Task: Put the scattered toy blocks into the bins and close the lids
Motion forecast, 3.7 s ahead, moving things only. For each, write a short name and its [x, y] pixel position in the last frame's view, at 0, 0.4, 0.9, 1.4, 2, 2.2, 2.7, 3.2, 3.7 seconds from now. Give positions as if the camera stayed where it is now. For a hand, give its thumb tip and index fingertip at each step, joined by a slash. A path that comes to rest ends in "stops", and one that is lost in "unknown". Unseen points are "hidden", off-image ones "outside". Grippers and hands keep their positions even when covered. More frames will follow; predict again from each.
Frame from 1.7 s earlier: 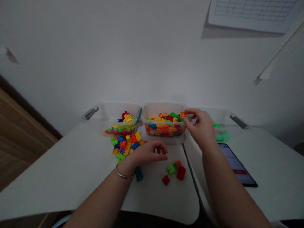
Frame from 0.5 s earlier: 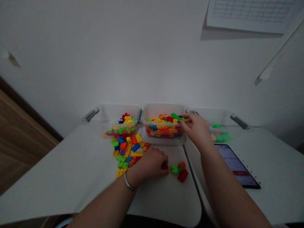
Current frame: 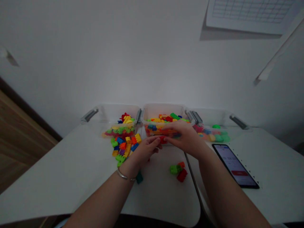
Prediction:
small red square block: [162, 139] [160, 139] [188, 115] [185, 119] hidden hidden hidden hidden hidden
medium red block: [182, 175] [182, 175] [182, 175] [173, 166] [164, 158] [167, 150] [162, 135] [162, 133] [181, 114]
left hand: [163, 138]/[165, 140] [161, 137]/[162, 139] [169, 155]/[172, 150] [185, 187]/[194, 179] [166, 160]/[170, 154] [168, 156]/[170, 144] [159, 135]/[163, 133] [155, 132]/[161, 132] [161, 140]/[162, 141]
right hand: [166, 137]/[162, 132] [161, 141]/[159, 138] [188, 116]/[188, 114] [187, 118]/[187, 121] [186, 120]/[184, 119] [184, 119]/[182, 117] [162, 140]/[157, 133] [165, 136]/[162, 131] [184, 118]/[183, 117]

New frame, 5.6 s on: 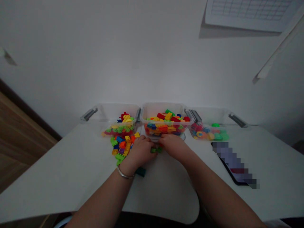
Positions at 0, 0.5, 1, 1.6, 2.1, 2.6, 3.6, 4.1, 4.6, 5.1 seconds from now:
small orange square block: [160, 147] [162, 147] [164, 147] [178, 115] hidden hidden hidden hidden hidden hidden
small light green block: [159, 150] [158, 149] [159, 149] [159, 149] [158, 149] [158, 134] [181, 114] hidden hidden hidden
small light green block: [153, 150] [154, 149] [154, 149] hidden hidden [151, 152] [151, 152] [152, 150] [154, 143] [157, 134]
left hand: [156, 153]/[156, 150] [159, 152]/[157, 147] [158, 151]/[156, 148] [159, 151]/[159, 144] [159, 151]/[159, 148] [156, 134]/[158, 136] [156, 138]/[156, 141] [154, 154]/[153, 145] unknown
right hand: [164, 143]/[161, 146] [163, 143]/[161, 145] [166, 143]/[165, 145] [178, 118]/[178, 113] [176, 119]/[173, 118] [166, 128]/[163, 122] [180, 117]/[181, 114] [179, 119]/[176, 119] [172, 124]/[167, 119] [159, 136]/[154, 131]

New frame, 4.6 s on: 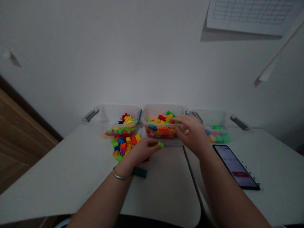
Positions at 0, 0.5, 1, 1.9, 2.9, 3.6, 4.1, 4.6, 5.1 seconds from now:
small light green block: [155, 145] [158, 136] [183, 119] [180, 119] stops
small orange block: hidden hidden hidden hidden [157, 151] [178, 127] [182, 119] hidden hidden
right hand: [174, 126]/[169, 121] [161, 138]/[156, 133] [184, 120]/[182, 117] [161, 141]/[158, 139] [159, 148]/[157, 150] [173, 128]/[171, 123] [182, 120]/[183, 118] [181, 121]/[179, 119] [153, 155]/[149, 151]

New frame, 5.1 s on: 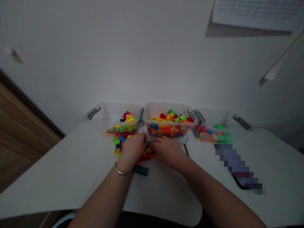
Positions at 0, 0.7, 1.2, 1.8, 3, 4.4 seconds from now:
small yellow block: [155, 148] [158, 150] [160, 152] [189, 114] [183, 118] [183, 118]
small red block: [153, 151] [153, 151] [153, 151] [153, 151] [153, 154] [175, 119]
left hand: [144, 142]/[143, 141] [148, 145]/[146, 144] [150, 146]/[148, 144] [150, 146]/[149, 145] [147, 145]/[144, 144] [150, 148]/[151, 146]
right hand: [155, 153]/[151, 149] [161, 150]/[158, 150] [161, 150]/[161, 152] [191, 117]/[190, 111] [156, 155]/[154, 152] [178, 121]/[176, 119]

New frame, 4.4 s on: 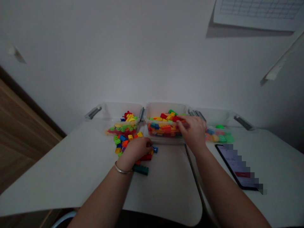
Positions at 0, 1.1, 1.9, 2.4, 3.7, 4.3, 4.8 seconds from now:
blue block: [155, 149] [154, 149] [164, 127] [175, 119] [171, 119] stops
small yellow block: [151, 152] [151, 152] [151, 152] [151, 152] [151, 155] [159, 152] [166, 143]
long red block: [146, 158] [146, 158] [146, 158] [146, 158] [146, 158] [146, 158] [153, 155]
long yellow block: hidden hidden hidden hidden [143, 155] [144, 154] [150, 150]
left hand: [151, 148]/[152, 146] [148, 145]/[148, 144] [149, 139]/[148, 140] [148, 143]/[147, 143] [145, 142]/[143, 141] [141, 160]/[144, 153] [153, 155]/[153, 150]
right hand: [179, 121]/[177, 118] [160, 150]/[157, 147] [171, 130]/[168, 128] [180, 121]/[178, 121] [152, 156]/[151, 157] [160, 152]/[158, 151] [168, 143]/[165, 140]

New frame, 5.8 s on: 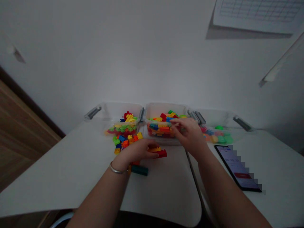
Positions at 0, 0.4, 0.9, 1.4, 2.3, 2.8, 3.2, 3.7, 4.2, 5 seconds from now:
long red block: [161, 154] [160, 136] [159, 138] [174, 118] hidden hidden hidden hidden hidden hidden
long yellow block: [154, 149] [152, 135] [153, 130] [143, 128] [155, 134] [159, 138] [178, 116] [171, 119] stops
long dark green block: [140, 170] [140, 170] [140, 170] [140, 170] [140, 170] [140, 170] [140, 170] [140, 170] [141, 169] [155, 166]
orange block: [136, 163] [136, 163] [136, 163] [136, 163] [136, 163] [136, 163] [136, 163] [136, 163] [139, 162] [158, 159]
left hand: [158, 155]/[160, 150] [159, 141]/[156, 132] [155, 132]/[154, 127] [143, 123]/[140, 117] [156, 134]/[154, 126] [159, 140]/[159, 132] [154, 131]/[155, 129] [144, 130]/[145, 127] [137, 171]/[134, 146] [147, 162]/[148, 147]
right hand: [173, 127]/[169, 122] [161, 139]/[162, 136] [162, 139]/[160, 135] [179, 120]/[182, 119] [167, 130]/[164, 122] [159, 140]/[159, 137] [184, 120]/[186, 120] [180, 122]/[178, 122] [178, 124]/[178, 117] [176, 126]/[178, 117]

